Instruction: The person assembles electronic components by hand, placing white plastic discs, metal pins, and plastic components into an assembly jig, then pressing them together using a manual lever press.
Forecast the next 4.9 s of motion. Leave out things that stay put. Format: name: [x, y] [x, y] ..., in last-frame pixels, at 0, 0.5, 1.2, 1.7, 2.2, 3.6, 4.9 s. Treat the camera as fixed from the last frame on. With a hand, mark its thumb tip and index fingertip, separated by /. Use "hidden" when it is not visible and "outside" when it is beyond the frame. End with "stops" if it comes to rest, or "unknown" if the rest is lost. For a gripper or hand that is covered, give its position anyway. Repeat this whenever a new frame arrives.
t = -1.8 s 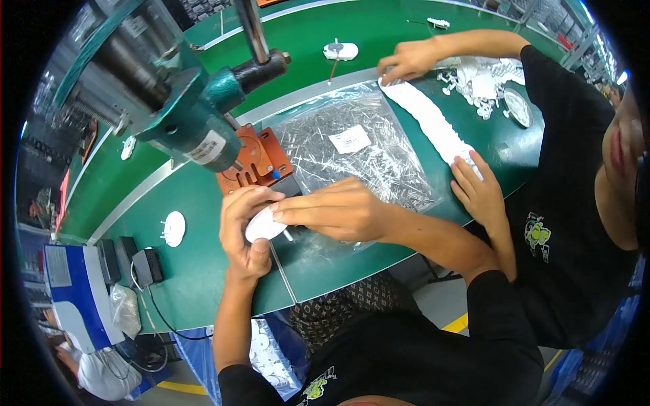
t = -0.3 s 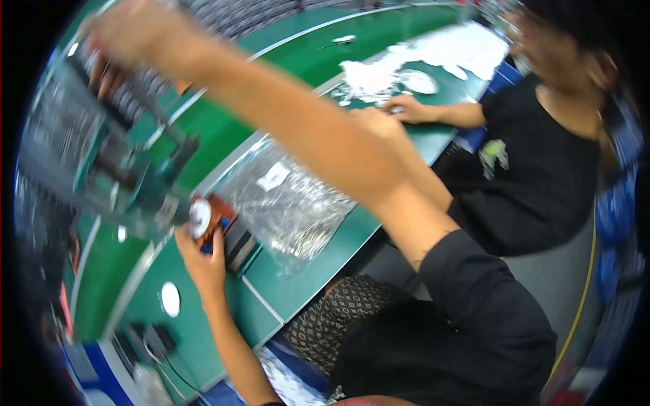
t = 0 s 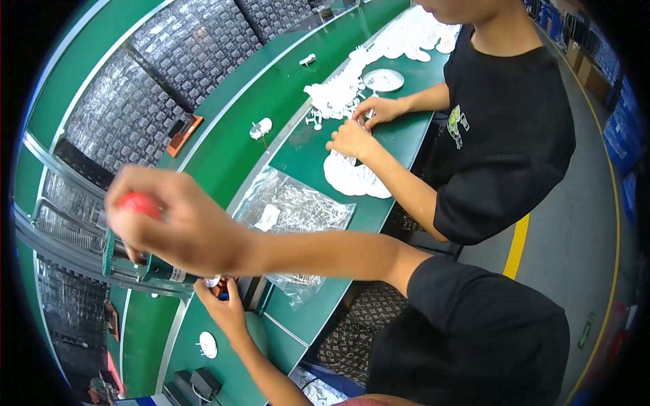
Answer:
white plastic disc with pegs: [212, 281] [213, 292] [215, 309] [275, 158] [270, 166] stops
white plastic disc with pegs: [208, 345] [208, 345] [208, 345] [210, 353] [208, 347] [237, 306] [247, 305]
metal press lever with red knob: [140, 213] [119, 214] [125, 198] stops
left hand: [229, 281]/[205, 276] [223, 282]/[199, 276] [206, 326]/[206, 297] [194, 344]/[182, 346] [209, 343]/[196, 343] [253, 299]/[226, 306] [258, 297]/[236, 295]
right hand: [113, 219]/[125, 229] [109, 256]/[101, 186] [226, 300]/[220, 299] [272, 170]/[276, 157] [267, 173]/[275, 167] [239, 247]/[233, 246] [234, 283]/[239, 281]

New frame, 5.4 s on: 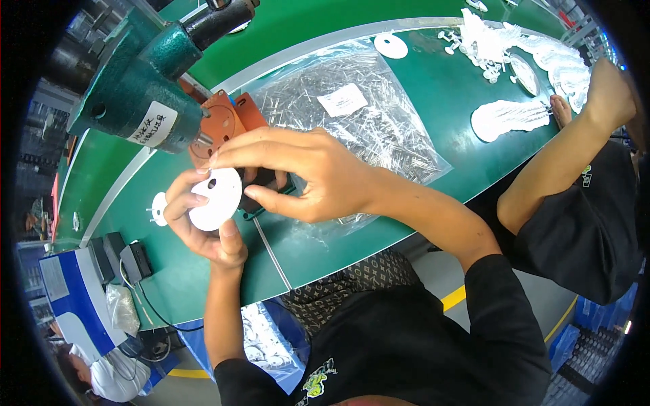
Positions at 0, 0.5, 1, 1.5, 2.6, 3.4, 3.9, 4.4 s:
white plastic disc with pegs: [214, 198] [184, 209] [207, 214] [225, 205] [261, 201] [249, 213] [225, 211] [217, 176]
left hand: [228, 222]/[197, 195] [175, 236]/[169, 203] [232, 236]/[186, 211] [263, 213]/[195, 211] [290, 214]/[222, 191] [269, 236]/[214, 184] [211, 244]/[167, 188] [220, 214]/[187, 188]
right hand: [257, 195]/[223, 169] [283, 208]/[282, 200] [308, 243]/[306, 239] [301, 255]/[291, 251] [262, 174]/[251, 164] [245, 184]/[234, 169] [238, 181]/[227, 186] [236, 170]/[227, 154]

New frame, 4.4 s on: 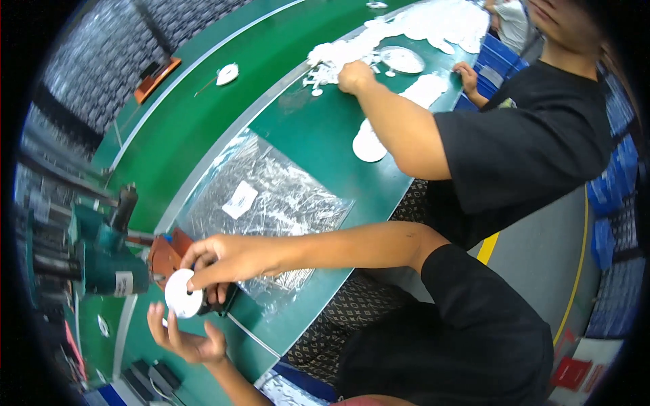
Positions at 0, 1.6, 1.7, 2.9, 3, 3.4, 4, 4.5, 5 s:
white plastic disc with pegs: [184, 293] [167, 259] [167, 257] [191, 295] [196, 299] [261, 109] [269, 123] stops
white plastic disc with pegs: [165, 328] [165, 328] [165, 328] [165, 328] [165, 328] [165, 328] [167, 326] [171, 326] [172, 315]
metal press lever with red knob: [63, 175] [42, 167] [43, 165] [95, 185] stops
left hand: [198, 319]/[167, 308] [188, 261]/[169, 257] [188, 261]/[169, 256] [198, 321]/[181, 283] [201, 326]/[188, 284] [144, 320]/[134, 313] [171, 323]/[157, 315] [164, 315]/[157, 304] [161, 306]/[153, 295]

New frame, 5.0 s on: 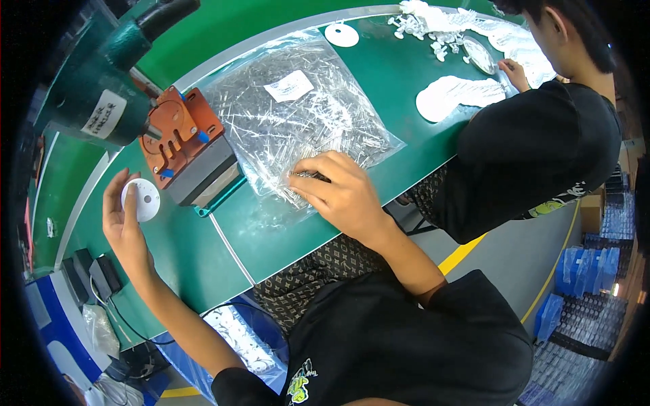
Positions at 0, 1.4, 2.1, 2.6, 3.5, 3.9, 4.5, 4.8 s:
white plastic disc with pegs: [140, 200] [183, 204] [181, 204] [180, 205] [170, 132] [175, 115] stops
left hand: [130, 186]/[125, 171] [170, 188]/[159, 181] [169, 193]/[159, 194] [163, 193]/[155, 195] [132, 200]/[158, 188] [191, 166]/[155, 136] [190, 148]/[161, 133] [186, 143]/[159, 130]
right hand: [302, 190]/[296, 182] [212, 204]/[207, 194] [226, 217]/[211, 209] [222, 221]/[211, 213] [216, 156]/[184, 140] [206, 170]/[174, 140] [198, 92]/[176, 19] unknown

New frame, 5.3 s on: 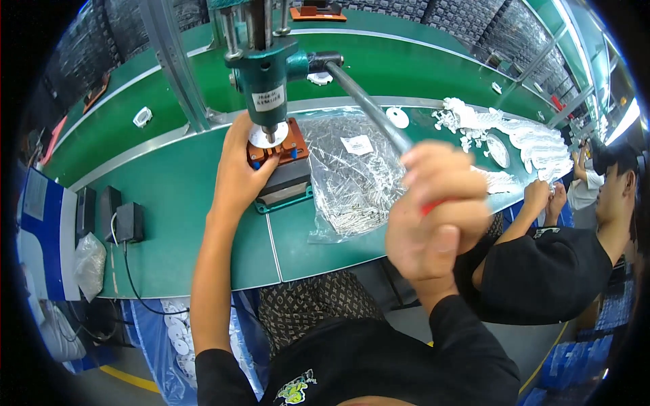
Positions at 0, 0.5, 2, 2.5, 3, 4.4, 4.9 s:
white plastic disc with pegs: [268, 133] [277, 159] [400, 115] stops
metal press lever with red knob: [378, 117] [363, 9] [363, 9] hidden hidden hidden hidden
left hand: [274, 153]/[259, 118] [286, 186]/[269, 150] [260, 193]/[264, 179] [178, 360]/[170, 361] [242, 340]/[217, 342] [223, 315]/[216, 313] [228, 328]/[223, 324]
right hand: [444, 221]/[437, 204] [309, 171]/[323, 160] [395, 125]/[406, 120] [396, 96]/[399, 95] [385, 102]/[384, 107] [375, 110]/[375, 118] [374, 112]/[375, 120]

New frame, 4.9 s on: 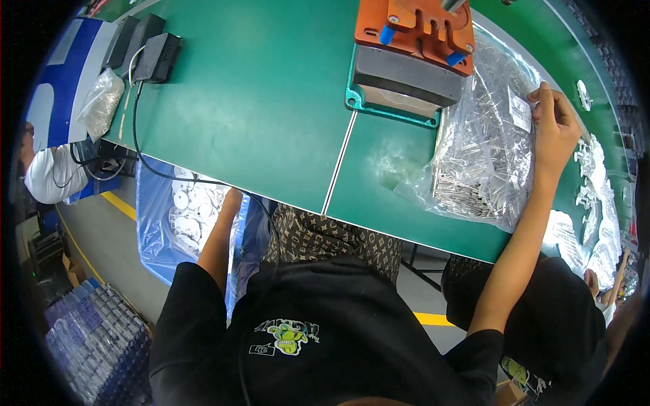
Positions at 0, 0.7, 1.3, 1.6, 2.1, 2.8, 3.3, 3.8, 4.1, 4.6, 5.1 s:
handful of white plastic discs: hidden [193, 224] [181, 68] [245, 20] [248, 35] stops
left hand: [241, 191]/[238, 185] [183, 212]/[188, 210] [185, 64]/[167, 47] [257, 23]/[240, 2] [184, 57]/[174, 18] [254, 183]/[234, 157] [255, 194]/[246, 171] [248, 175]/[244, 160] [252, 179]/[248, 170] [252, 158]/[248, 150] [251, 154]/[246, 147]
right hand: [541, 87]/[533, 93] [543, 85]/[534, 90] [530, 86]/[524, 95] [526, 82]/[522, 89] [528, 79]/[522, 87] [554, 94]/[545, 101] [546, 89]/[539, 98] [542, 86]/[534, 95] [539, 85]/[532, 95] [539, 88]/[533, 98] [541, 85]/[535, 93]

